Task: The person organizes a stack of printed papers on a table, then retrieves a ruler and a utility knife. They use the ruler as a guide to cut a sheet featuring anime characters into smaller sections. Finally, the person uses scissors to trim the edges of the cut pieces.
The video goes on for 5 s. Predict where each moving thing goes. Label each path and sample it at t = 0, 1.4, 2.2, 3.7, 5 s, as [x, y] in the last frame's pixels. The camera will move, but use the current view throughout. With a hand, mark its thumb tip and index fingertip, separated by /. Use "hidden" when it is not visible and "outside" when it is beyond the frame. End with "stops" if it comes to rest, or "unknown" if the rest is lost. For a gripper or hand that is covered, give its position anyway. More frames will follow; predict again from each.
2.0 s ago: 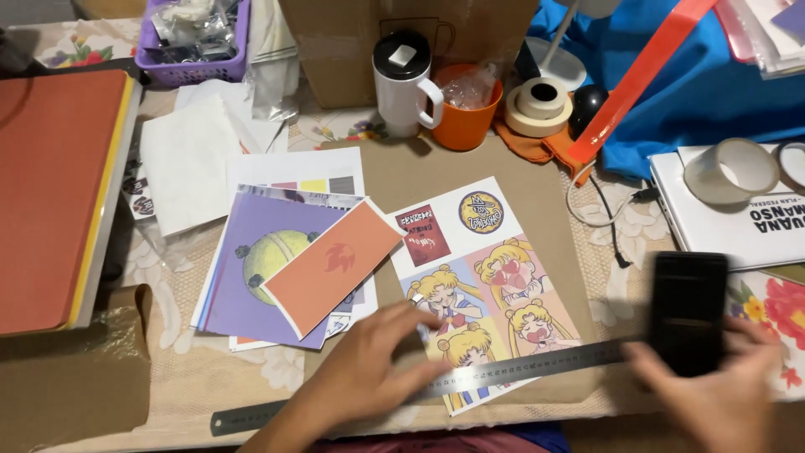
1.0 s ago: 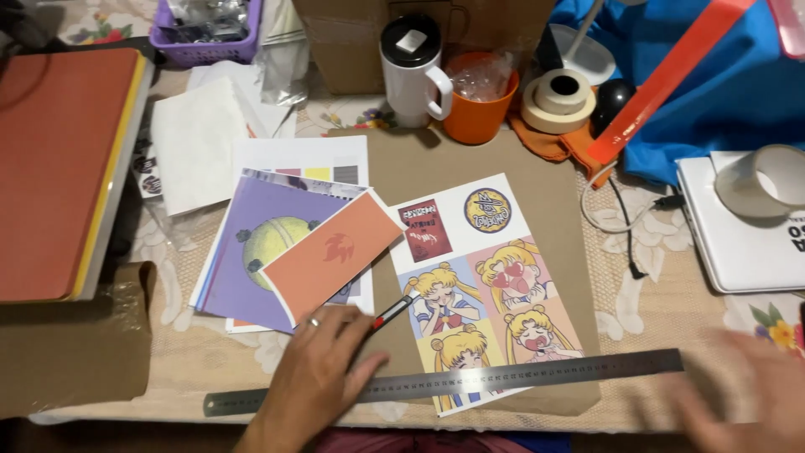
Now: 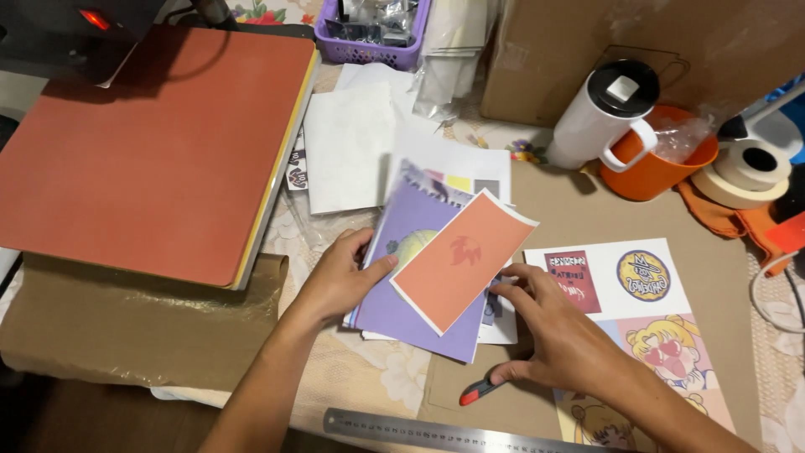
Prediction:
long steel ruler: [566, 450] outside [546, 415] [577, 370] [589, 371]
red and black utility knife: [491, 383] [595, 333] [654, 266] [694, 396] [691, 412]
anime character print sheet: [625, 346] [625, 346] [593, 371] [611, 388] [611, 388]
stack of purple, orange and white prints: [434, 255] [383, 207] stops
left hand: [393, 255]/[393, 235] outside/[459, 403] [479, 412]/[481, 372] [526, 355]/[514, 341] [490, 368]/[511, 358]
right hand: [491, 382]/[489, 286] [612, 347]/[602, 315] [635, 323]/[650, 263] [721, 410]/[695, 385] [722, 411]/[702, 389]

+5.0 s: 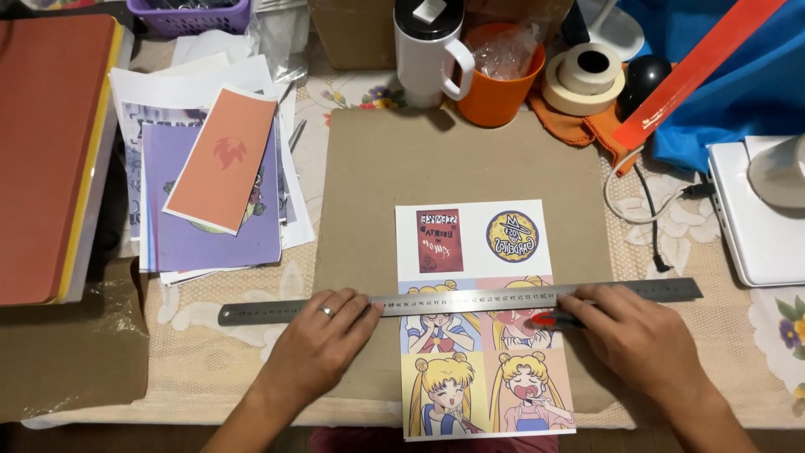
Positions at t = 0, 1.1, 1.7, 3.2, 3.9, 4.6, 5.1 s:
long steel ruler: [460, 302] [458, 284] [541, 392] [435, 294] [432, 266] stops
red and black utility knife: [557, 320] [513, 329] [668, 416] [665, 319] [496, 379] [503, 310] [504, 326]
anime character print sheet: [481, 317] [481, 317] [481, 317] [481, 317] [476, 310] [464, 283] [467, 294]
left hand: [355, 320]/[377, 306] [371, 297]/[379, 293] [462, 300]/[447, 319] [343, 318]/[344, 292] [452, 234]/[436, 197] [413, 206]/[412, 200] [390, 248]/[368, 204]
right hand: [582, 313]/[565, 297] [538, 318]/[511, 296] [642, 372]/[625, 333] [620, 328]/[640, 298] [497, 387]/[499, 343] [491, 325]/[513, 280] [485, 351]/[510, 290]

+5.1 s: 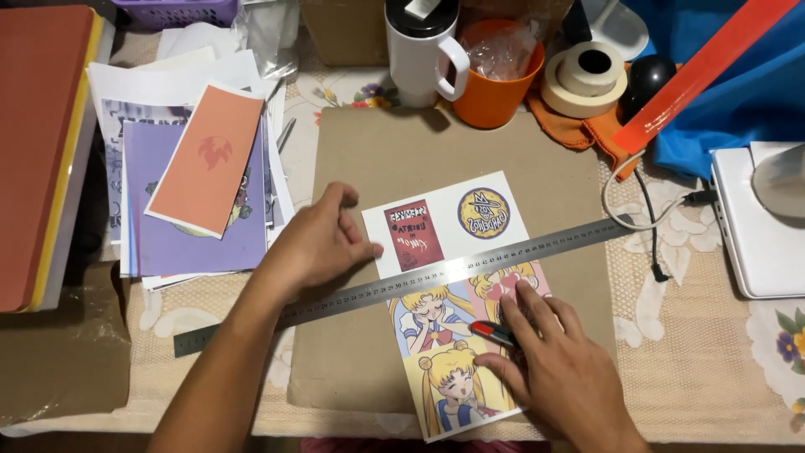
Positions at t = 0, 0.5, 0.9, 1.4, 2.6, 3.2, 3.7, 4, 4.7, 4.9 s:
long steel ruler: [413, 282] [413, 282] [413, 282] [398, 299] [392, 281] [401, 254] [396, 268] [392, 270] [381, 263] [379, 261]
red and black utility knife: [498, 335] [463, 394] [473, 366] [473, 359] [503, 311] [506, 315] [507, 300] [512, 292] stops
anime character print sheet: [460, 302] [475, 303] [477, 289] [477, 287] [470, 302] [469, 305] [472, 300] stops
left hand: [382, 254]/[359, 208] [410, 234]/[388, 208] [402, 236]/[380, 203] [379, 314]/[360, 296] [364, 319]/[382, 283] [380, 296]/[390, 262] [382, 281]/[400, 263] [380, 279]/[397, 266] stops
right hand: [478, 361]/[505, 298] [445, 436]/[465, 352] [448, 430]/[473, 334] [442, 422]/[478, 325] [479, 353]/[503, 277] [480, 363]/[509, 292] [485, 353]/[507, 275] [494, 347]/[513, 270] stops

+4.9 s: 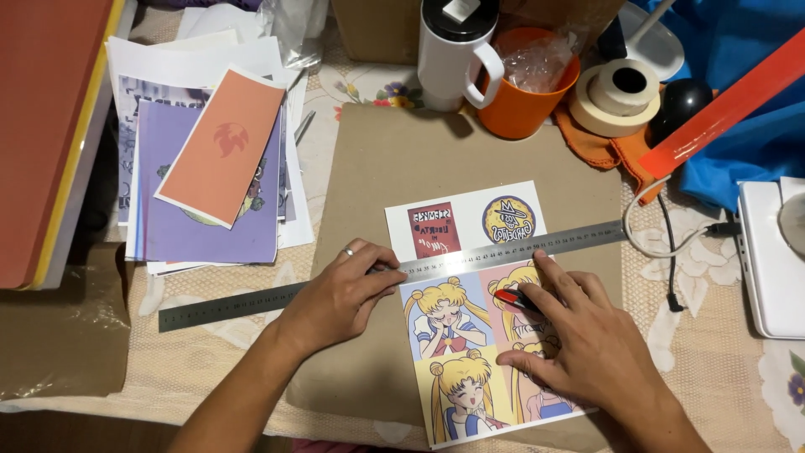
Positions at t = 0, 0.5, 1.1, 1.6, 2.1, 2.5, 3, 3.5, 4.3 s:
red and black utility knife: [521, 301] [528, 287] [532, 290] [536, 289] [562, 284] stops
right hand: [500, 362]/[524, 290] [517, 322]/[532, 281] [517, 324]/[532, 268] [519, 325]/[536, 263] [544, 326]/[556, 266] [545, 328]/[565, 257] stops

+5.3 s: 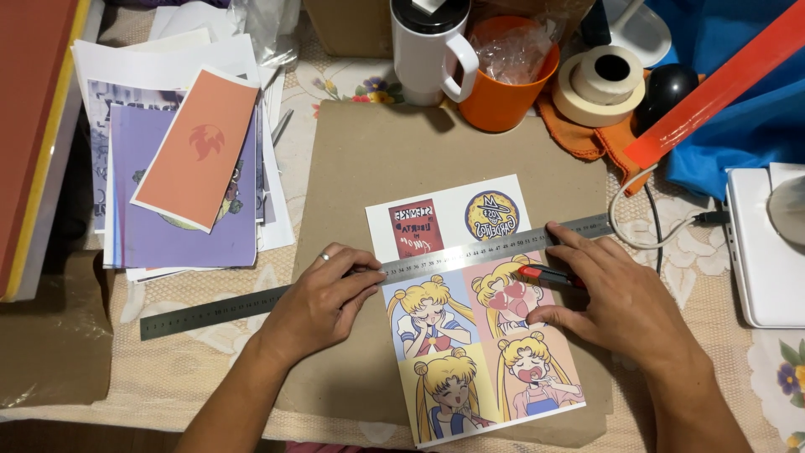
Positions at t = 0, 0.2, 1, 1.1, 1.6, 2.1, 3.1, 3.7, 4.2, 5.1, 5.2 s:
red and black utility knife: [550, 274] [551, 276] [462, 397] [461, 393] [461, 393] [427, 324] [499, 265] [504, 263] [499, 259] [505, 262] [505, 263]
left hand: [375, 285]/[384, 275] [377, 287]/[384, 275] [463, 408]/[464, 396] [454, 405]/[454, 396] [444, 411]/[459, 415] [416, 340]/[419, 320] [479, 273]/[498, 255] [486, 277]/[504, 254] [481, 269]/[494, 252] [484, 275]/[503, 255] [486, 275]/[505, 256]
right hand: [531, 320]/[550, 249] [533, 322]/[550, 250] [497, 414]/[495, 395] [498, 408]/[502, 385] [470, 404]/[482, 360] [530, 297]/[529, 238] [513, 292]/[517, 243] stops

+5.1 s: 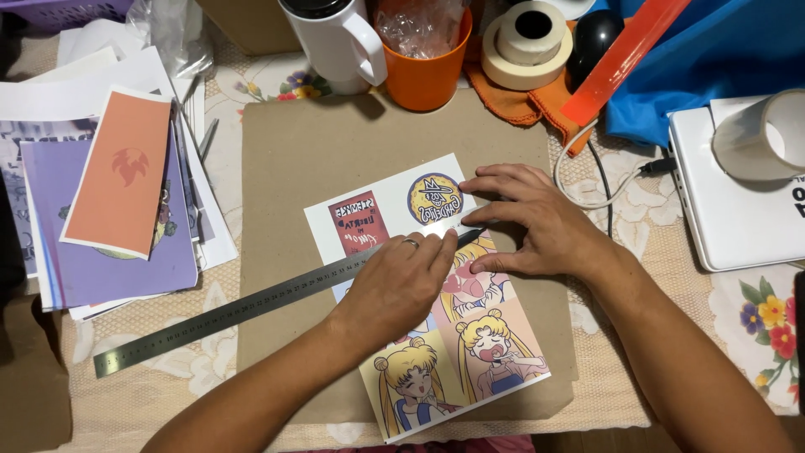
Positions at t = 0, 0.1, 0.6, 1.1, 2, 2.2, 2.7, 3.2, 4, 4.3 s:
red and black utility knife: [455, 244] [456, 245] [457, 244] [457, 244] [441, 251] [437, 253] [422, 258] [396, 267] [348, 286] [347, 286]
left hand: [436, 260]/[453, 237] [438, 260]/[455, 238] [436, 264]/[453, 239] [435, 266]/[450, 240] [416, 273]/[435, 247] [411, 274]/[432, 249] [393, 281]/[415, 256] [372, 291]/[392, 264] [310, 310]/[343, 272] [309, 311]/[341, 274]
right hand: [467, 272]/[465, 223] [467, 272]/[465, 223] [467, 272]/[466, 223] [468, 272]/[465, 223] [467, 272]/[468, 224] [467, 272]/[467, 223] [468, 271]/[466, 223] [469, 270]/[464, 222] [483, 270]/[465, 220] [481, 271]/[464, 220]

